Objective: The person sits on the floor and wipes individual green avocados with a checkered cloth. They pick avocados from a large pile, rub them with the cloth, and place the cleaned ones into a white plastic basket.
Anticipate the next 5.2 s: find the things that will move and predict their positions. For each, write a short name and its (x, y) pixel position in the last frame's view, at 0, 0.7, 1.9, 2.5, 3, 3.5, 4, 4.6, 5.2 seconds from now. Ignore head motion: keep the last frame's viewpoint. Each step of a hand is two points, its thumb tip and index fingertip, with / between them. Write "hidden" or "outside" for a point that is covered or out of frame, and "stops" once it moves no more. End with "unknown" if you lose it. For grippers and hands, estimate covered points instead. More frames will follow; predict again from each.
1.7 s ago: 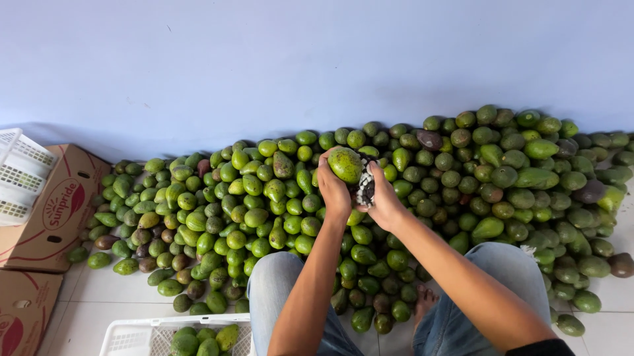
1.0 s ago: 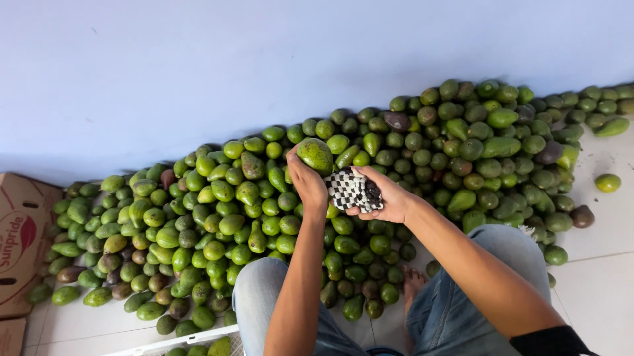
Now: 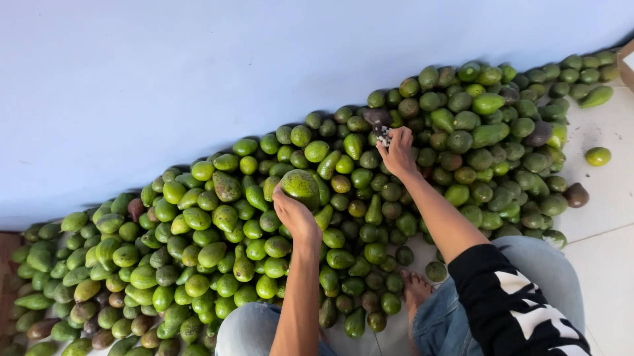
black-and-white checkered cloth: (382, 134) (379, 145) hidden hidden hidden (375, 154) stops
round speckled green avocado: (300, 188) (294, 191) outside outside outside outside stops
left hand: (272, 191)/(282, 179) (265, 202)/(274, 193) outside outside outside outside (174, 261)/(197, 243) (225, 221)/(239, 213) (206, 220)/(213, 209)
right hand: (381, 143)/(391, 139) (360, 157)/(371, 152) outside outside outside (200, 333)/(197, 330) (257, 239)/(260, 238) (233, 210)/(235, 190) (241, 211)/(232, 180)

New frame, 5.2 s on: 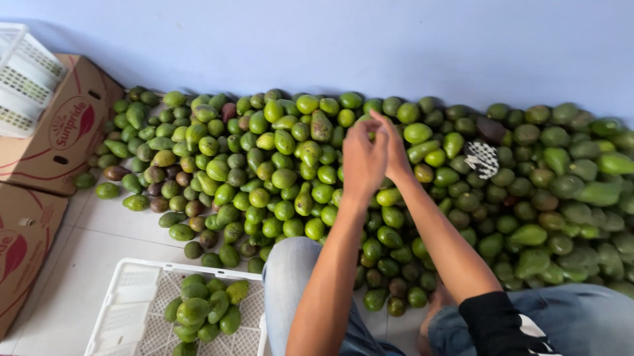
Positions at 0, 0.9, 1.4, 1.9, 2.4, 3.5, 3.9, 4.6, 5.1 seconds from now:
black-and-white checkered cloth: (481, 159) (487, 149) (487, 148) (475, 132) (439, 149) (460, 159) (455, 149) (433, 160) (454, 150)
elongated dark green avocado: hidden (397, 152) (391, 160) (399, 153) (403, 151) (398, 147) (402, 146) (385, 138) (399, 142)
left hand: (384, 128)/(380, 124) (433, 125)/(434, 136) (432, 124)/(423, 140) (429, 133)/(423, 143) (469, 127)/(424, 135) (446, 134)/(436, 135) (443, 134)/(444, 139) (418, 131)/(424, 134) (447, 133)/(443, 134)
right hand: (363, 145)/(372, 113) (483, 161)/(491, 150) (491, 160)/(496, 148) (493, 139)/(504, 121) (469, 156)/(481, 131) (490, 145)/(475, 119) (479, 146)/(477, 124) (436, 177)/(453, 136) (475, 150)/(477, 114)

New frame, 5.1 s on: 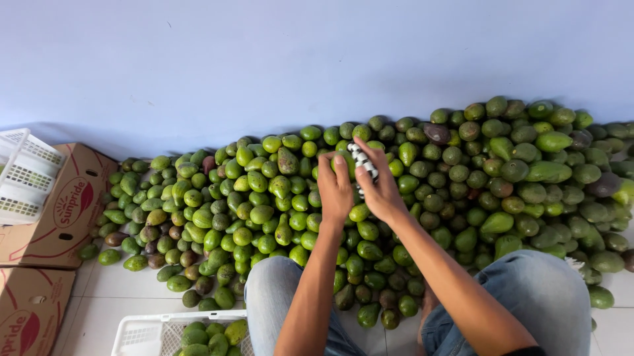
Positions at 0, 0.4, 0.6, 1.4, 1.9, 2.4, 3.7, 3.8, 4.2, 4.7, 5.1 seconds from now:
black-and-white checkered cloth: (363, 166) (368, 169) (369, 172) (352, 193) (360, 171) (363, 166) (354, 193) (355, 192) (360, 174) (368, 193) (366, 193)
elongated dark green avocado: (347, 166) (351, 170) (354, 172) (332, 167) (343, 168) (345, 169) (331, 166) (333, 169) (340, 170) (339, 176) (336, 178)
left hand: (336, 155)/(342, 156) (335, 163)/(346, 163) (337, 163)/(350, 162) (313, 161)/(330, 166) (327, 162)/(340, 170) (334, 164)/(346, 168) (310, 159)/(331, 156) (310, 158)/(332, 156) (320, 156)/(318, 151) (309, 166)/(309, 161) (310, 165)/(336, 167)
right hand: (358, 165)/(357, 137) (367, 152)/(362, 137) (369, 149)/(364, 139) (353, 167)/(347, 159) (357, 165)/(355, 144) (361, 171)/(356, 142) (355, 176)/(350, 181) (358, 172)/(351, 178) (357, 169)/(359, 165) (363, 171)/(348, 182) (359, 170)/(350, 183)

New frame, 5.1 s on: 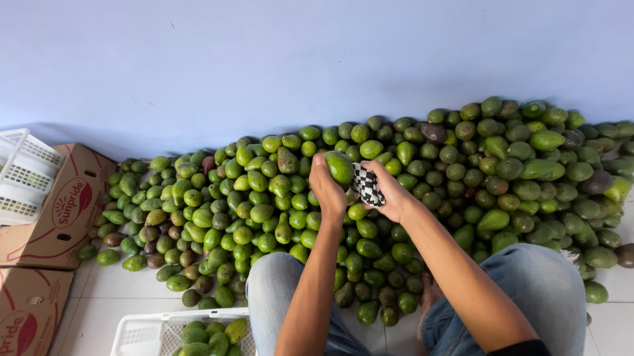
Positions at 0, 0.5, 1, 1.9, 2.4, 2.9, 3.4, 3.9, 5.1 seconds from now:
black-and-white checkered cloth: (368, 185) (369, 167) (339, 177) (342, 168) (357, 172) (383, 160) (374, 156) (361, 172) (355, 163)
elongated dark green avocado: (339, 169) (354, 173) hidden hidden (333, 163) (367, 167) (358, 167) (340, 163) (340, 167)
left hand: (314, 157)/(339, 159) (327, 164)/(350, 170) (329, 165)/(337, 164) (322, 160)/(334, 168) (312, 156)/(332, 148) (341, 158)/(352, 163) (334, 157)/(356, 152) (323, 157)/(340, 148) (325, 160)/(342, 156)
right hand: (360, 162)/(351, 176) (363, 149)/(357, 153) (334, 193)/(338, 179) (335, 183)/(342, 167) (362, 169)/(358, 164) (395, 147)/(387, 152) (379, 146)/(373, 150) (360, 177)/(362, 173) (350, 170)/(357, 162)

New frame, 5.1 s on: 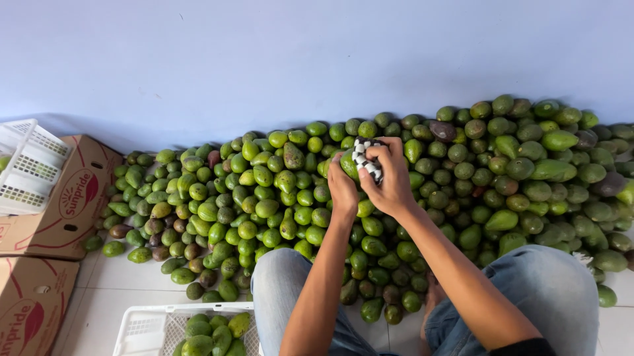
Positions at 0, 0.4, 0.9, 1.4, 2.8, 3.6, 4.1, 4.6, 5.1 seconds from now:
black-and-white checkered cloth: (367, 160) (372, 170) (368, 147) (369, 162) (364, 152) (381, 162) (382, 169) (381, 139) (382, 170)
elongated dark green avocado: (350, 164) (343, 162) (349, 156) (341, 153) hidden (355, 158) (362, 154) (360, 151) (350, 153)
left hand: (334, 157)/(352, 153) (324, 152)/(339, 147) (331, 149)/(339, 146) (326, 144)/(342, 138) (343, 156)/(363, 150) (334, 151)/(346, 135) (351, 153)/(352, 142) (360, 153)/(352, 146) (334, 148)/(333, 144)
right hand: (361, 168)/(368, 160) (372, 171)/(372, 167) (370, 139)/(369, 140) (360, 176)/(368, 165) (358, 162)/(363, 154) (388, 148)/(380, 150) (387, 147)/(381, 144) (375, 145)/(382, 140) (372, 182)/(379, 172)

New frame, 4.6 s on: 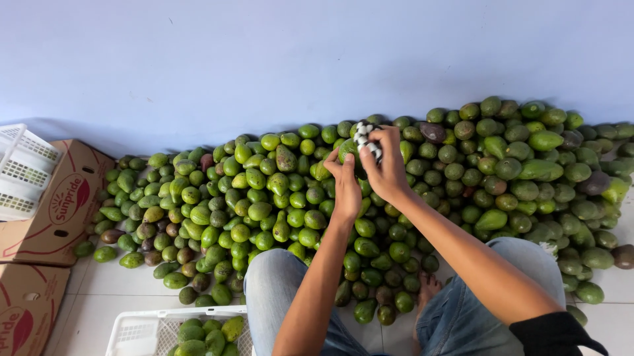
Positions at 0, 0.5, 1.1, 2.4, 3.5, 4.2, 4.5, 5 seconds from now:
black-and-white checkered cloth: (367, 141) (367, 174) (428, 154) (441, 158) stops
elongated dark green avocado: (349, 153) (338, 155) (369, 159) (263, 174) outside outside outside (243, 345)
left hand: (349, 155)/(342, 148) (323, 150)/(323, 146) (357, 140)/(357, 142) (222, 173)/(235, 169) outside outside outside (214, 197)/(225, 191)
right hand: (363, 147)/(370, 142) (362, 184)/(369, 174) (423, 153)/(434, 150) (271, 172)/(262, 164) outside outside (214, 340)/(205, 340) (274, 224)/(269, 219)

